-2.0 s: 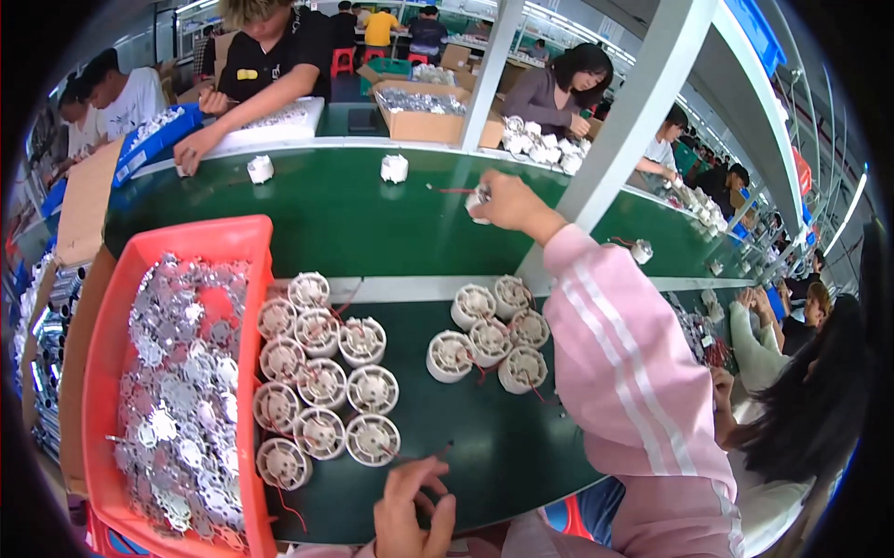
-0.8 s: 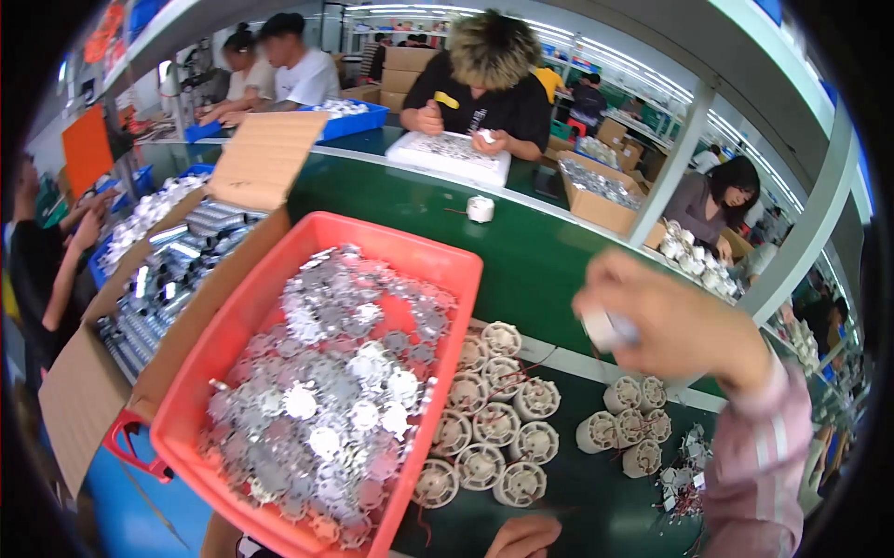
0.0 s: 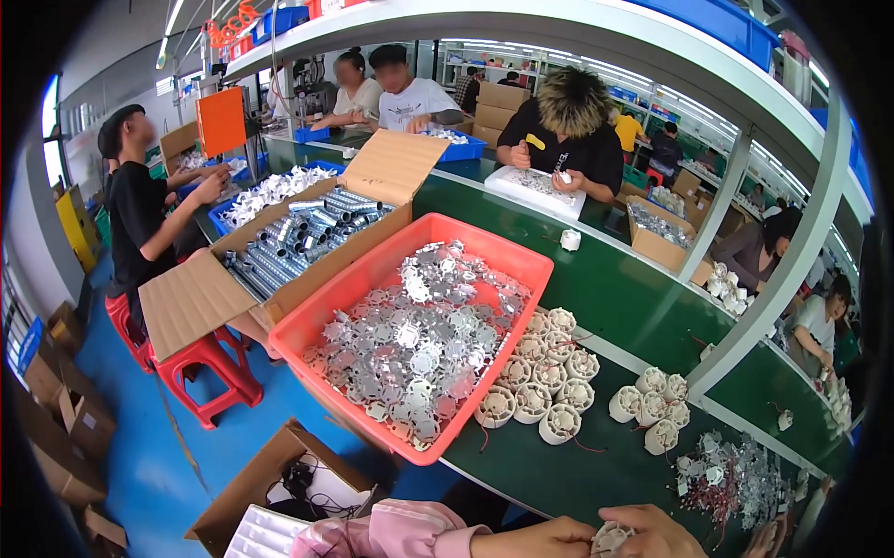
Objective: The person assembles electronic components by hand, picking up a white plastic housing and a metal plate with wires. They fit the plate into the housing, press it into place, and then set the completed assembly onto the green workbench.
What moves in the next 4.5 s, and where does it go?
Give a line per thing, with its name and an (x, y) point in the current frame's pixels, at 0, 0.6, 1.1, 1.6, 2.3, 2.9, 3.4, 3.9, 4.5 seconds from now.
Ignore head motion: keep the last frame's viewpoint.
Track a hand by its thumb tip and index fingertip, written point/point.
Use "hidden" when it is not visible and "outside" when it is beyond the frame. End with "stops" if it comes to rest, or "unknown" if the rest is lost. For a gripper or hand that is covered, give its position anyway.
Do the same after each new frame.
white round plastic housing: (612, 541) (612, 548) (597, 531) (603, 493) (612, 485) stops
metal plate with wires: hidden hidden hidden hidden (677, 463) (704, 470) (717, 484) (628, 535) (605, 530)
left hand: (590, 550)/outside (597, 540)/(591, 544) (590, 505)/(559, 528) (576, 492)/(566, 496) (574, 499)/(589, 481) (619, 510)/(631, 498) (654, 516)/(673, 491) (621, 540)/(620, 536) (592, 531)/(588, 537)
right hand: outside/(617, 545) (595, 557)/(607, 520) (567, 553)/(600, 504) (596, 506)/(611, 468) (675, 470)/(683, 454) (698, 459)/(702, 450) (723, 476)/(725, 472) (617, 548)/(649, 498) (597, 555)/(612, 511)

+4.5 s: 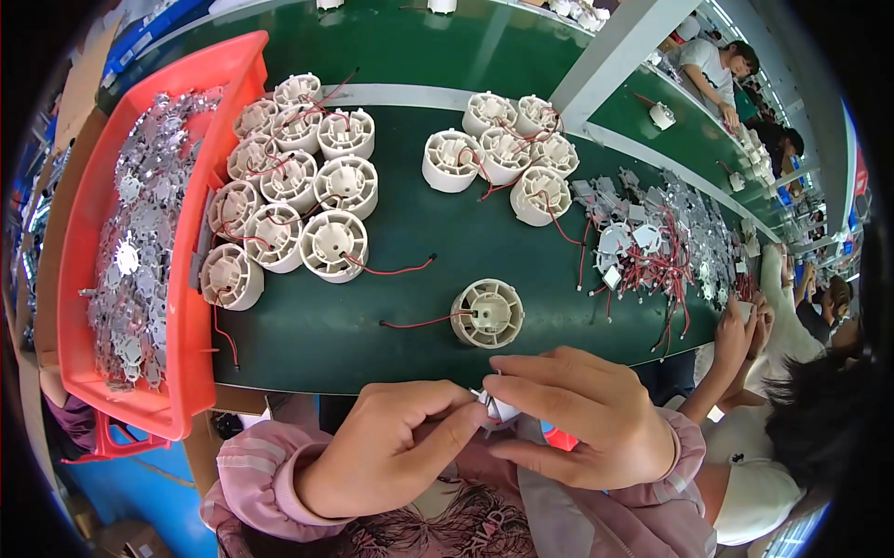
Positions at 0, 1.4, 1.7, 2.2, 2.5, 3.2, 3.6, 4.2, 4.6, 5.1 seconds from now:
white round plastic housing: (487, 312) (495, 344) (494, 348) (503, 353) (504, 358) (493, 350) (527, 420) (510, 450) (499, 442) (487, 423)
metal plate with wires: (499, 406) (505, 349) (504, 348) (504, 352) (503, 360) (512, 347) (557, 413) (528, 445) (508, 444) (489, 422)
left hand: (476, 418)/(477, 420) (489, 386)/(474, 305) (490, 383)/(473, 305) (496, 381)/(474, 306) (486, 389)/(472, 307) (440, 363)/(427, 349) (357, 329)/(382, 419) (357, 377)/(370, 435) (471, 436)/(473, 380) (468, 421)/(516, 407)
right hand: (506, 444)/(491, 384) (509, 384)/(494, 326) (516, 373)/(504, 322) (491, 367)/(493, 311) (500, 358)/(492, 319) (475, 392)/(470, 309) (509, 473)/(497, 378) (491, 495)/(485, 409) (467, 494)/(461, 387) (518, 458)/(438, 359)

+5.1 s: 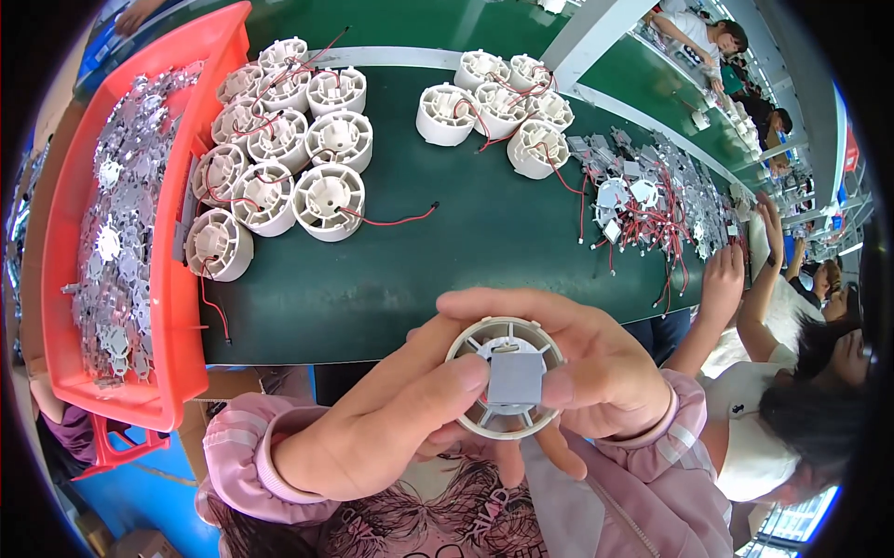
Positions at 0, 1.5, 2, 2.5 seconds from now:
white round plastic housing: (506, 378) (499, 21) stops
metal plate with wires: (511, 374) (507, 21) stops
right hand: (553, 406)/(449, 312) outside (657, 501)/(666, 462) (596, 553)/(566, 553)

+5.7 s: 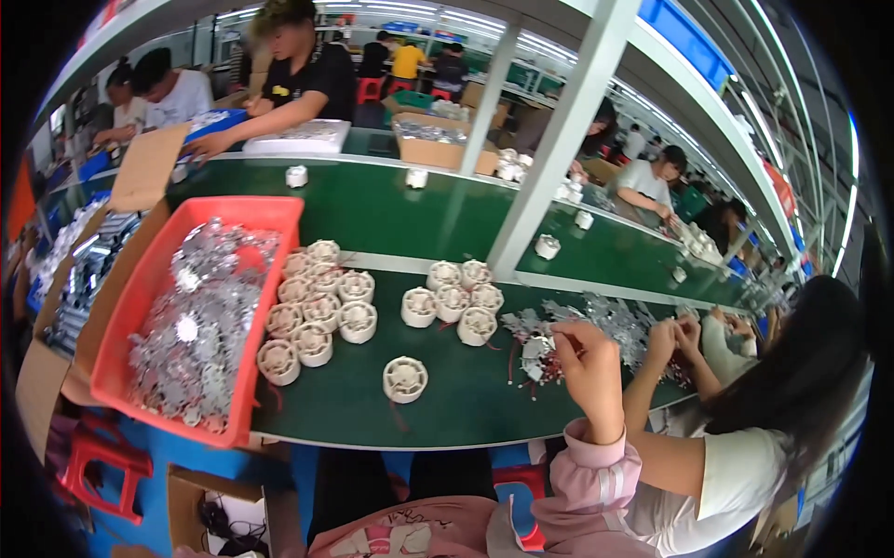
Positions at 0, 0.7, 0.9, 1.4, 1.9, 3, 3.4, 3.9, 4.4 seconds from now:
white round plastic housing: (405, 379) (405, 379) (405, 379) (405, 379) (405, 379) (410, 388) (409, 389) (415, 394) (423, 398)
metal plate with wires: hidden (516, 332) (523, 335) (551, 346) (465, 425) (424, 413) (420, 388) (419, 398) (428, 402)
right hand: (555, 344)/(554, 330) (519, 340)/(514, 323) (522, 344)/(522, 324) (535, 359)/(542, 330) (464, 442)/(470, 397) (438, 429)/(416, 389) (438, 407)/(415, 369) (440, 417)/(418, 381) (442, 420)/(423, 383)

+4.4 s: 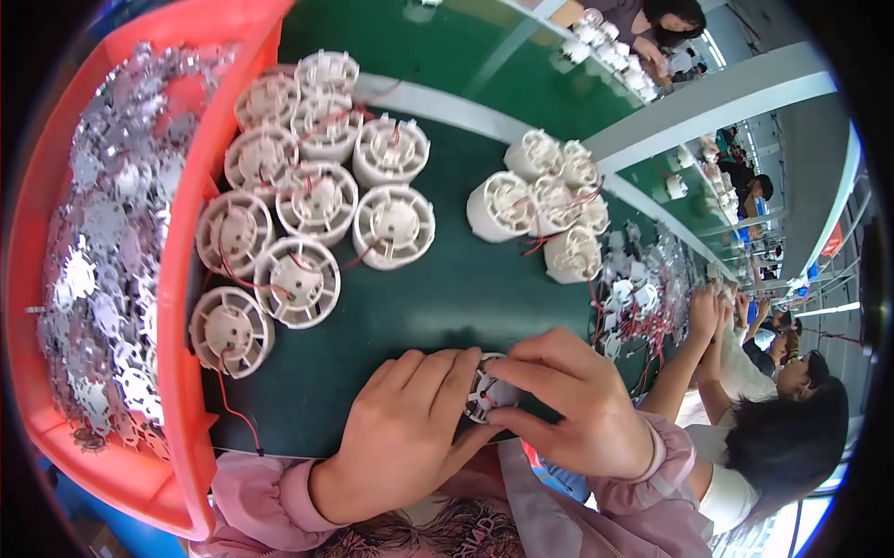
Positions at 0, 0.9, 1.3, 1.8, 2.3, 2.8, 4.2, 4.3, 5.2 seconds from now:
white round plastic housing: (489, 388) (479, 387) (483, 401) (484, 406) (513, 479) (501, 490) (469, 459) (501, 454) (651, 175)
white round plastic housing: outside outside outside outside outside outside outside outside (555, 54)
metal plate with wires: (493, 392) (478, 386) (486, 401) (495, 403) (523, 476) (498, 484) (492, 471) (525, 469) (666, 174)
left hand: (487, 428)/(472, 354) (477, 420)/(467, 361) (476, 433)/(470, 370) (456, 420)/(436, 417) (448, 494)/(439, 486) (497, 506)/(513, 465) (467, 477)/(467, 418) (496, 487)/(498, 423) (413, 407)/(421, 378)
right hand: (506, 415)/(493, 367) (469, 393)/(458, 347) (491, 409)/(474, 390) (462, 446)/(470, 356) (501, 526)/(499, 452) (531, 540)/(541, 425) (484, 494)/(469, 439) (507, 504)/(506, 449) (517, 26)/(531, 16)

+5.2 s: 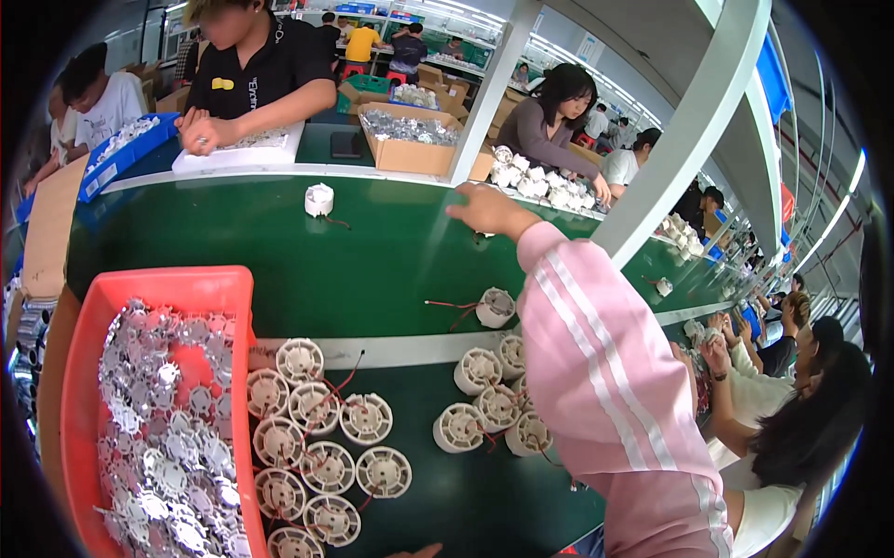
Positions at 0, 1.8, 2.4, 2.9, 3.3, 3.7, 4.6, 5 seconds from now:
white round plastic housing: (482, 227) outside outside (499, 540) (509, 542) stops
metal plate with wires: hidden hidden hidden hidden (593, 452) (587, 447) outside outside
left hand: outside/(434, 550) outside outside outside outside/(466, 549) outside/(477, 555) outside outside
right hand: (441, 217)/(452, 194) outside outside (514, 553)/(499, 534) (589, 458)/(590, 433) (589, 456)/(595, 439) outside outside

